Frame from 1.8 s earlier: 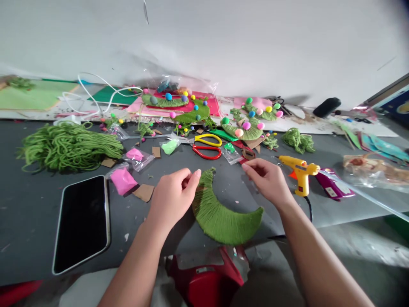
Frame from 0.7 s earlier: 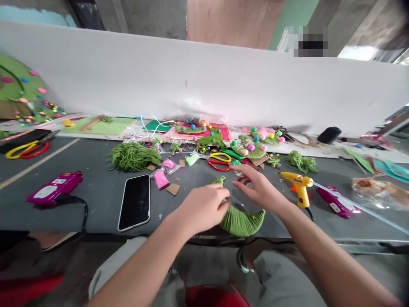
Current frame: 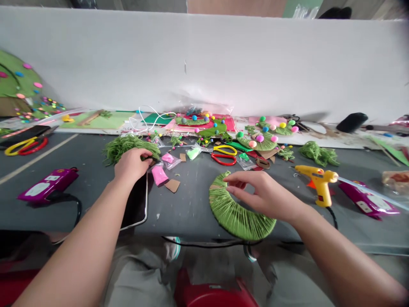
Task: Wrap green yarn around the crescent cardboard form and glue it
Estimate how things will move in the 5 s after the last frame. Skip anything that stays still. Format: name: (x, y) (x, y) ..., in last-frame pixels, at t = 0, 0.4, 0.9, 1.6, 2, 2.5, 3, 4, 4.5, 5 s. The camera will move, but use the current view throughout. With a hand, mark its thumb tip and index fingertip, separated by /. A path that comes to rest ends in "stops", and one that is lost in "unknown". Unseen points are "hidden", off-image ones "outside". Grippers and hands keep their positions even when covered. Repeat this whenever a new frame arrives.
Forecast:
green yarn strand: hidden hidden hidden (159, 149) (165, 155) (171, 165) (170, 158) (188, 173) (170, 170) (206, 159)
left hand: (152, 160)/(152, 156) (152, 159)/(153, 153) (152, 159)/(155, 154) (159, 150)/(162, 147) (166, 155)/(171, 154) (179, 166)/(177, 161) (164, 165)/(163, 150) (159, 153)/(158, 150) (160, 156)/(159, 150) (158, 156)/(153, 148)
right hand: (229, 189)/(223, 186) (227, 190)/(222, 190) (227, 193)/(221, 191) (225, 195)/(217, 192) (192, 164)/(191, 170) (170, 170)/(174, 170) (181, 154)/(184, 163) (184, 155)/(185, 160) (155, 156)/(162, 161) unknown

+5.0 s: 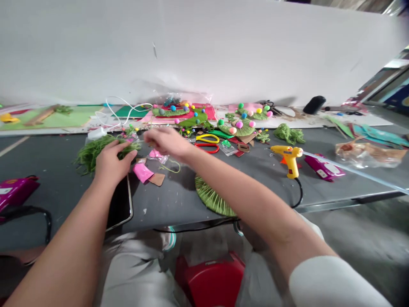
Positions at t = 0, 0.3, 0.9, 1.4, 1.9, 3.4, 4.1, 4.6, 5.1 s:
yarn-wrapped cardboard crescent: (213, 196) (213, 196) (213, 196) (213, 196) (213, 196) (213, 196) (213, 196) (217, 194) (192, 204)
green yarn strand: (187, 149) (218, 135) (221, 174) (224, 176) (226, 176) (249, 164) stops
left hand: (136, 151)/(129, 144) (129, 156)/(125, 145) (213, 166)/(215, 168) (214, 172)/(216, 164) (217, 170)/(216, 162) (197, 169)/(203, 166) (199, 174)/(195, 174) (199, 165)/(196, 170) (207, 164)/(204, 164)

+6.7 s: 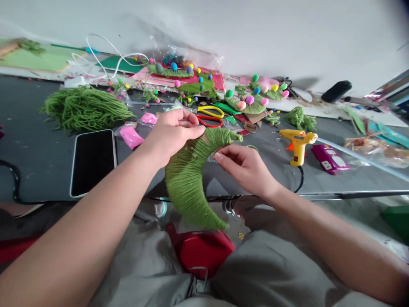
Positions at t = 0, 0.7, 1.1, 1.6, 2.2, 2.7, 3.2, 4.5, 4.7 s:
yarn-wrapped cardboard crescent: (185, 173) (162, 204) (171, 199) (184, 169) (193, 169) (200, 162) (203, 162) stops
green yarn strand: (251, 148) (247, 150) (209, 156) (210, 157) (235, 178) (237, 176) (239, 175) (229, 140) (225, 145)
left hand: (207, 131)/(197, 127) (213, 171)/(206, 161) (212, 156)/(202, 151) (206, 130)/(195, 128) (219, 140)/(218, 139) (214, 154)/(212, 138) (220, 155)/(225, 135) (223, 161)/(212, 157) (219, 159)/(207, 158)
right hand: (215, 157)/(214, 164) (212, 164)/(218, 170) (211, 157)/(217, 164) (214, 158)/(214, 166) (222, 159)/(227, 165) (225, 153)/(231, 160) (230, 161)/(232, 163) (234, 139)/(239, 145) (230, 146)/(233, 152)

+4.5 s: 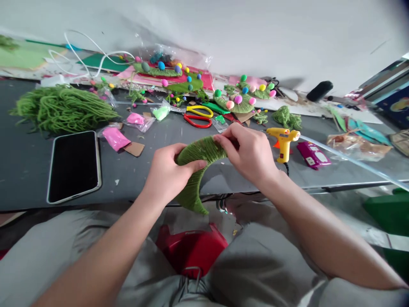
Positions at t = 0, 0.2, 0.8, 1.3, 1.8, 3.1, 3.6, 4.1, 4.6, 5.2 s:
yarn-wrapped cardboard crescent: (194, 162) (190, 162) (181, 158) (179, 158) (180, 182) (183, 184) (184, 178) (184, 169) (186, 165) (189, 185)
green yarn strand: (214, 139) (210, 144) (208, 158) (204, 159) (214, 159) (213, 161) (219, 154) (214, 158) (215, 165) (223, 166)
left hand: (208, 160)/(198, 156) (204, 158)/(194, 157) (189, 154)/(182, 152) (187, 157)/(181, 151) (201, 175)/(195, 175) (204, 176)/(197, 176) (203, 171)/(197, 171) (199, 159)/(193, 157) (199, 159)/(195, 154) (210, 177)/(203, 180)
right hand: (219, 138)/(224, 144) (215, 145)/(219, 151) (213, 161)/(210, 167) (210, 164)/(208, 170) (219, 157)/(222, 160) (217, 158)/(220, 161) (223, 151)/(228, 160) (220, 165)/(220, 173) (218, 167)/(215, 173) (228, 164)/(234, 171)

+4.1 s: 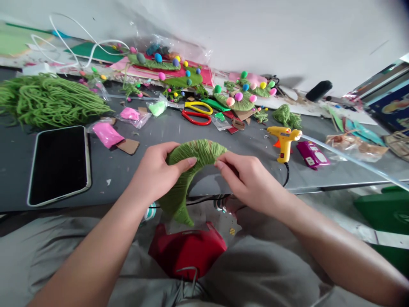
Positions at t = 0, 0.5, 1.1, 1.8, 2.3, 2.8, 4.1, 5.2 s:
yarn-wrapped cardboard crescent: (182, 169) (184, 165) (187, 186) (205, 187) (205, 180) (205, 185) (202, 186) (24, 138)
green yarn strand: (214, 158) (215, 166) (223, 166) (216, 150) hidden hidden hidden hidden
left hand: (198, 158)/(192, 157) (198, 158)/(194, 153) (209, 178)/(202, 180) (210, 173)/(210, 159) (204, 147)/(210, 150) (198, 144)/(199, 161) (199, 145)/(205, 153) outside
right hand: (220, 165)/(221, 173) (218, 167)/(215, 174) (229, 164)/(235, 171) (225, 154)/(216, 152) (219, 155)/(211, 153) (218, 155)/(216, 157) (216, 159)/(217, 162) (104, 110)/(105, 109)

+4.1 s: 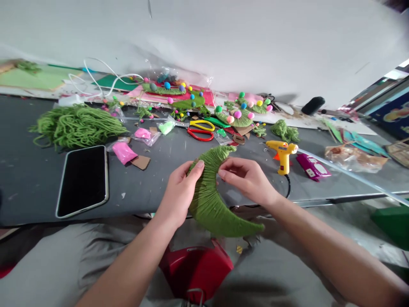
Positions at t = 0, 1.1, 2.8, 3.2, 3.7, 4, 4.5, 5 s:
yarn-wrapped cardboard crescent: (208, 198) (66, 159) (96, 154) (129, 179) (190, 189) (202, 188) (205, 186) (202, 183)
green yarn strand: hidden (115, 125) (235, 167) (222, 173) (227, 173) (227, 169) (226, 172) (224, 173)
left hand: (205, 162)/(209, 168) (33, 104)/(53, 111) (101, 117)/(97, 119) (146, 142)/(149, 144) (204, 150)/(198, 159) (212, 153)/(204, 163) (214, 152)/(205, 163) (210, 151)/(201, 162)
right hand: (220, 174)/(221, 176) (123, 132)/(123, 131) (242, 169)/(245, 173) (224, 167)/(228, 172) (226, 164)/(223, 163) (226, 159)/(223, 153) (216, 160)/(222, 163) (216, 161)/(220, 163)

